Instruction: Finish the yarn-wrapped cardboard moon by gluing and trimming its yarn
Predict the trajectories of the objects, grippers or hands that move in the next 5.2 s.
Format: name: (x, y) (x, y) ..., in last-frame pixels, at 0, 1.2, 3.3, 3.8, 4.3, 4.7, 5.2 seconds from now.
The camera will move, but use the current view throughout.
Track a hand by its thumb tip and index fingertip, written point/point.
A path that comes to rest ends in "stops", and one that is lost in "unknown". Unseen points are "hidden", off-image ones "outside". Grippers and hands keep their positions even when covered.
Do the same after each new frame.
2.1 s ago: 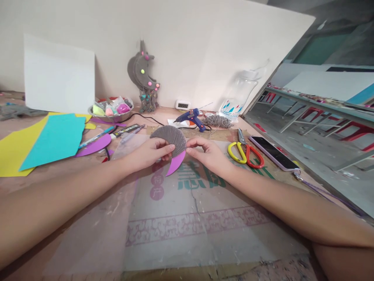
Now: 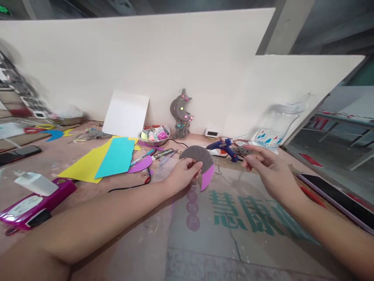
yarn-wrapped purple cardboard moon: (203, 159) hidden (203, 163) (209, 166) (205, 162) (208, 166) (208, 167)
right hand: (248, 156)/(244, 148) (232, 175)/(237, 175) (226, 177)/(223, 173) (223, 182)/(220, 186) (260, 154)/(258, 165) (219, 184)/(217, 172) (228, 178)/(222, 177)

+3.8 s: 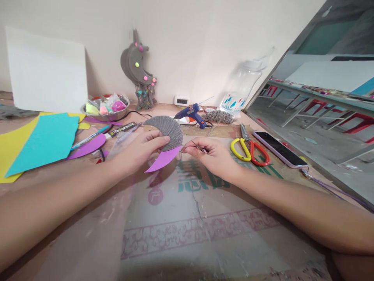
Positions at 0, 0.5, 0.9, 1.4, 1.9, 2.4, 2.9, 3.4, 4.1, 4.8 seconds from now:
yarn-wrapped purple cardboard moon: (170, 133) (165, 129) (169, 134) (170, 134) (167, 132) (166, 128) (167, 131) (162, 132) (161, 126) (159, 126)
blue hot glue gun: (192, 112) (192, 112) (192, 112) (192, 112) (192, 112) (192, 112) (192, 112) (192, 112) (192, 112) (202, 102)
left hand: (171, 138)/(157, 147) (166, 132)/(151, 143) (169, 137)/(158, 147) (169, 139)/(158, 148) (167, 137)/(157, 147) (167, 133)/(160, 148) (167, 133)/(166, 147) (161, 135)/(162, 142) (162, 130)/(157, 140) (161, 129)/(158, 139)
right hand: (186, 149)/(184, 153) (224, 113)/(221, 126) (182, 152)/(181, 139) (190, 143)/(185, 143) (210, 119)/(214, 127) (186, 115)/(175, 128) (183, 140)/(184, 142) (187, 141)/(185, 144) (203, 119)/(204, 110) (198, 109)/(193, 106)

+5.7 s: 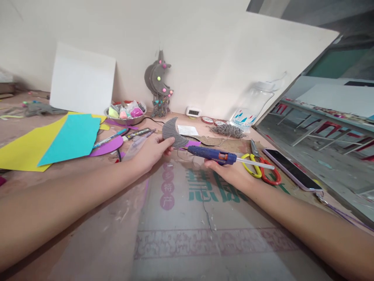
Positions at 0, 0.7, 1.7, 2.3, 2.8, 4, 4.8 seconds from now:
blue hot glue gun: (213, 155) (210, 156) (213, 154) (215, 151) (217, 149) (218, 149) (242, 127)
right hand: (204, 161)/(209, 160) (201, 162)/(205, 161) (204, 159)/(206, 157) (207, 156)/(207, 152) (209, 153)/(209, 151) (210, 152)/(208, 149) (234, 128)/(226, 140)

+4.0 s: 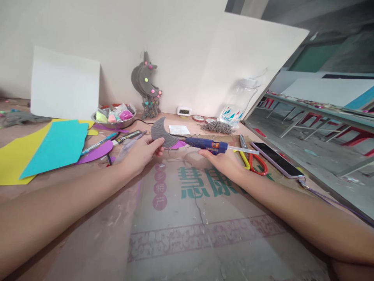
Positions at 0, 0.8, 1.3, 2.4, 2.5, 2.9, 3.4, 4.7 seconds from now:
yarn-wrapped purple cardboard moon: (163, 134) (162, 136) (166, 137) (159, 129) (157, 127) (160, 129) (163, 130) (166, 130)
blue hot glue gun: (207, 145) (227, 123) (193, 120) stops
left hand: (167, 139)/(163, 147) (165, 138)/(164, 145) (169, 141)/(166, 130) (161, 140)/(161, 128) (160, 139)/(158, 127) (160, 140)/(162, 129) (159, 142)/(165, 132) (167, 147)/(168, 134)
right hand: (199, 149)/(198, 146) (219, 125)/(214, 136) (190, 124)/(194, 126) (194, 161)/(185, 152) (201, 158)/(191, 153) (199, 149)/(197, 137) (185, 169)/(184, 168) (204, 139)/(198, 141)

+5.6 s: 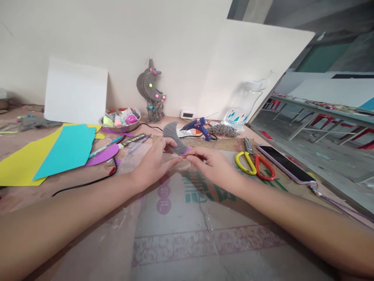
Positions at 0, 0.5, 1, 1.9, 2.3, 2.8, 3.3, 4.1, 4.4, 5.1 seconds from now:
yarn-wrapped purple cardboard moon: (175, 141) (175, 141) (177, 143) (178, 149) (174, 146) (175, 141) stops
left hand: (179, 157)/(176, 146) (179, 157)/(173, 148) (175, 150)/(175, 143) (171, 149)/(174, 148) (169, 146)/(172, 145) (177, 152)/(177, 143) (177, 156)/(179, 146) (175, 154)/(179, 148) (175, 154)/(181, 146) (178, 155)/(181, 148)
right hand: (188, 156)/(184, 159) (198, 151)/(195, 144) (197, 153)/(197, 157) (196, 152)/(196, 155) (208, 140)/(207, 136) (196, 152)/(198, 161) (196, 151)/(199, 160) (195, 151)/(199, 161) (197, 150)/(200, 159) (195, 152)/(194, 161)

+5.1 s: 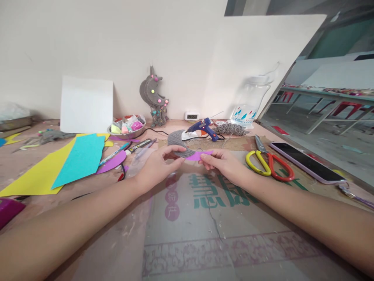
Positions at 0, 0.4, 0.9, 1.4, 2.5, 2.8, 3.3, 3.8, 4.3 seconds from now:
yarn-wrapped purple cardboard moon: (179, 145) (179, 145) (179, 145) (179, 142) (181, 154) (182, 154) (176, 147) (179, 154) (180, 151)
left hand: (183, 158)/(186, 151) (182, 158)/(186, 150) (181, 159)/(185, 150) (181, 161)/(187, 148) (179, 149)/(181, 137) (181, 151)/(184, 139) (174, 145)/(175, 136) (182, 151)/(180, 158) (179, 146)/(179, 157)
right hand: (201, 155)/(201, 164) (201, 154)/(201, 163) (201, 155)/(200, 164) (201, 155)/(201, 164) (194, 165)/(192, 163) (196, 161)/(196, 164) (200, 157)/(200, 158) (197, 172)/(197, 172) (195, 164)/(193, 143)

